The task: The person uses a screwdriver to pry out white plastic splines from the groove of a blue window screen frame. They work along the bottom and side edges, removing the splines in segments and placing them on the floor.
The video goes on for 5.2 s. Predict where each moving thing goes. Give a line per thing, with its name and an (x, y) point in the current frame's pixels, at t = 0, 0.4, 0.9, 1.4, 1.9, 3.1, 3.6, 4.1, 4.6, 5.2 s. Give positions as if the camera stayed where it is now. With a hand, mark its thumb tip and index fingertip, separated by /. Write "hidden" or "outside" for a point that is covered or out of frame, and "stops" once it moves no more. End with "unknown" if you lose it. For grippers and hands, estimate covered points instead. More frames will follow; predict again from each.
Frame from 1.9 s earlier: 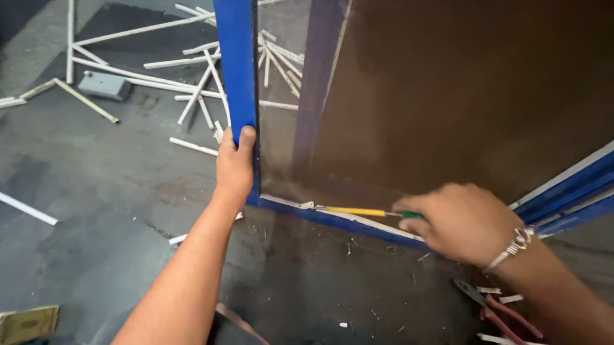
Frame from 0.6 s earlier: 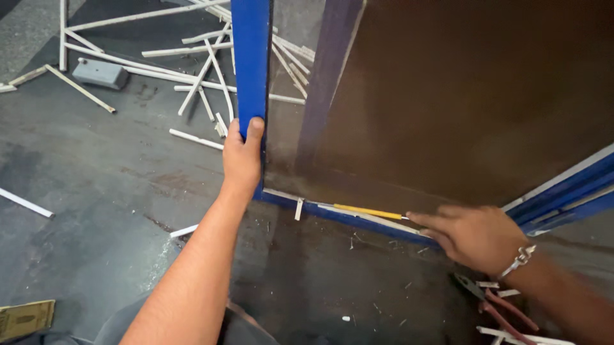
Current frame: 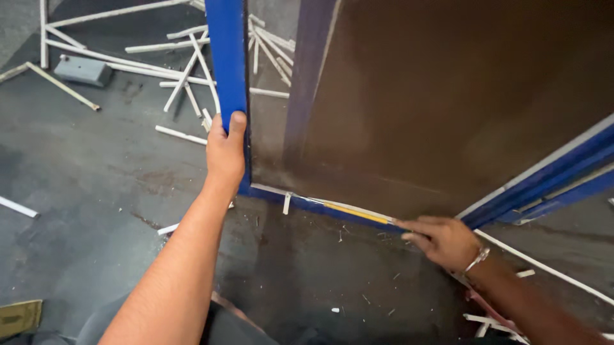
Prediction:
screwdriver with green handle and yellow shaft: (372, 218) (377, 221) (375, 216) (381, 219) (374, 216) (370, 207) (362, 219) (359, 226) (352, 243) (341, 271)
blue window screen frame: (393, 96) (396, 92) (402, 105) (411, 101) (408, 99) (411, 97) (405, 101) (407, 106) (419, 96) (433, 102)
left hand: (240, 113)/(243, 122) (241, 116)/(243, 122) (248, 100)/(253, 112) (253, 117)/(257, 125) (246, 119)/(249, 126) (249, 120)/(250, 128) (244, 119)/(245, 126) (256, 121)/(255, 131) (254, 119)/(259, 127) (265, 114)/(268, 123)
right hand: (405, 238)/(390, 219) (406, 236)/(399, 219) (407, 236)/(397, 214) (413, 240)/(406, 225) (405, 235)/(398, 219) (408, 226)/(398, 209) (392, 243)/(383, 225) (383, 248)/(372, 224) (279, 174)/(285, 173) (341, 241)/(352, 229)

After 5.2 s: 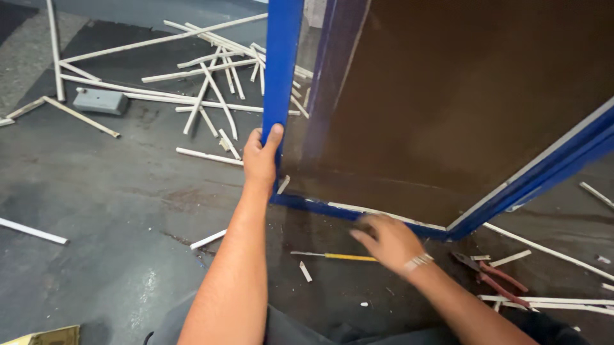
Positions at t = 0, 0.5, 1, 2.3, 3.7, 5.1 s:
screwdriver with green handle and yellow shaft: (361, 258) (361, 258) (361, 258) (361, 258) (367, 268) (326, 225)
blue window screen frame: (422, 105) (417, 111) (416, 113) (412, 123) (408, 117) (403, 117)
medium white spline piece: (283, 185) (295, 195) (298, 198) (304, 237) (233, 184) (233, 184)
left hand: (278, 126)/(279, 134) (284, 128)/(281, 139) (284, 130)/(281, 140) (286, 131)/(282, 140) (275, 126)/(275, 130) (274, 218)/(280, 214)
right hand: (354, 235)/(361, 224) (308, 191)/(308, 207) (315, 196)/(313, 212) (312, 241)/(313, 254) (389, 285)/(385, 263) (371, 213)/(373, 206)

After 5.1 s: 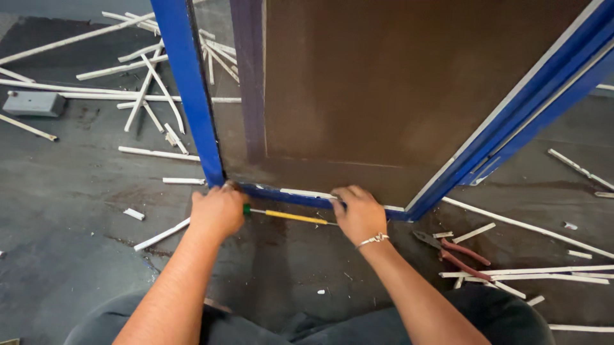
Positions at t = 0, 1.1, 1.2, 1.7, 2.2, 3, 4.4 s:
screwdriver with green handle and yellow shaft: (284, 216) (288, 212) (287, 217) (371, 260) (387, 229) (350, 210) (434, 131)
blue window screen frame: (355, 96) (351, 92) (345, 93) (345, 93) (348, 92) (348, 98) (298, 84)
long white spline piece: (326, 196) (326, 196) (326, 196) (326, 196) (326, 196) (326, 196) (306, 165)
left hand: (236, 213)/(244, 208) (247, 225)/(244, 215) (251, 238)/(242, 230) (331, 323)/(333, 290) (279, 200)/(275, 188) (273, 198)/(272, 192) (264, 165)/(265, 151)
right hand: (333, 199)/(335, 192) (413, 196)/(422, 191) (403, 213)/(410, 206) (354, 306)/(346, 301) (423, 258)/(407, 232) (382, 227)/(371, 210) (404, 170)/(425, 160)

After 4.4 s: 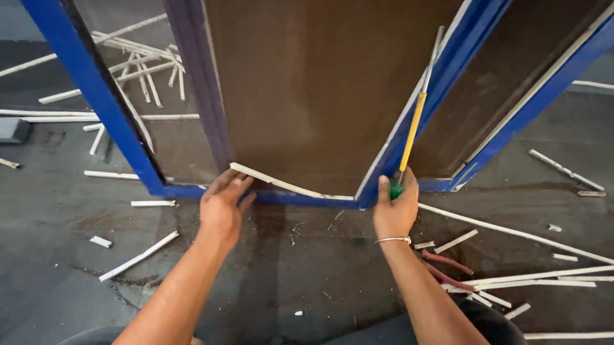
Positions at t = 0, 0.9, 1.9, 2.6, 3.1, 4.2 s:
screwdriver with green handle and yellow shaft: (411, 136) (391, 151) (378, 138) (289, 208) (281, 195) (289, 197)
blue window screen frame: (269, 96) (235, 104) (263, 101) (291, 99) stops
long white spline piece: (274, 181) (353, 240) (25, 225) stops
left hand: (238, 180)/(240, 166) (373, 271)/(363, 261) (206, 218)/(196, 201) (207, 209)/(207, 203) (205, 209)/(209, 203) (197, 217)/(202, 205)
right hand: (384, 178)/(404, 166) (393, 185)/(394, 174) (388, 178)/(396, 172) (318, 219)/(316, 206) (314, 201)/(312, 192) (323, 203)/(322, 194)

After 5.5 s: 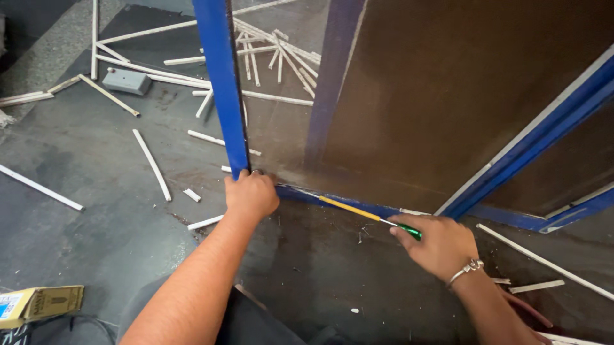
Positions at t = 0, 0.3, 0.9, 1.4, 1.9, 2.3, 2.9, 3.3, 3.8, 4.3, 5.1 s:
screwdriver with green handle and yellow shaft: (361, 213) (357, 206) (355, 197) (351, 211) (346, 203) (380, 199) (355, 212) (352, 203) (347, 203) (345, 201) (423, 223)
left hand: (267, 192)/(269, 184) (268, 193)/(273, 183) (266, 193)/(274, 185) (265, 186)/(263, 181) (257, 170)/(265, 164) (267, 184)/(263, 181) (270, 191)/(270, 187) (269, 190)/(277, 184) (267, 195)/(265, 184) (281, 184)/(270, 184) (263, 224)/(253, 203)
right hand: (394, 230)/(393, 221) (390, 222)/(390, 216) (388, 209)/(388, 201) (383, 221)/(376, 218) (376, 221)/(375, 205) (413, 232)/(417, 211) (388, 234)/(389, 222) (385, 219)/(384, 209) (376, 218)/(374, 206) (377, 217)/(375, 204) (468, 249)/(471, 230)

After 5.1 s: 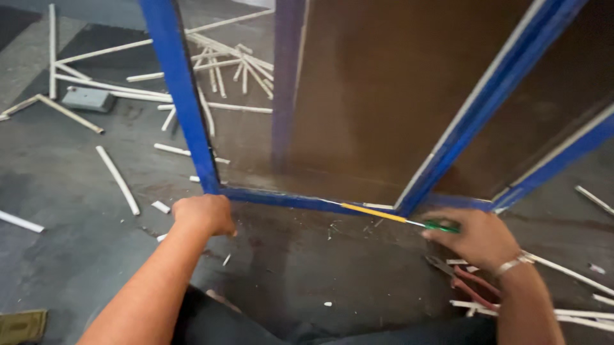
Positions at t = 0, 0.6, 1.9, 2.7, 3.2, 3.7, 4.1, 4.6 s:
screwdriver with green handle and yellow shaft: (386, 216) (439, 204) (438, 183) (429, 164) (430, 152) (432, 160) (425, 150) (421, 149)
red-handled pliers: (464, 280) (464, 280) (464, 280) (464, 280) (469, 244) (517, 149) (532, 135) (493, 136)
left hand: (235, 230)/(225, 211) (412, 205)/(420, 198) (415, 195)/(419, 182) (471, 151)/(435, 168) (470, 140)/(440, 145) (460, 158)/(454, 137) (454, 147)/(450, 131) (447, 150)/(440, 136)
right hand: (426, 235)/(428, 217) (468, 191)/(489, 163) (470, 179)/(473, 145) (449, 239)/(465, 218) (460, 243)/(481, 234) (515, 167)/(519, 152) (501, 145)/(512, 125) (492, 163)/(489, 136)

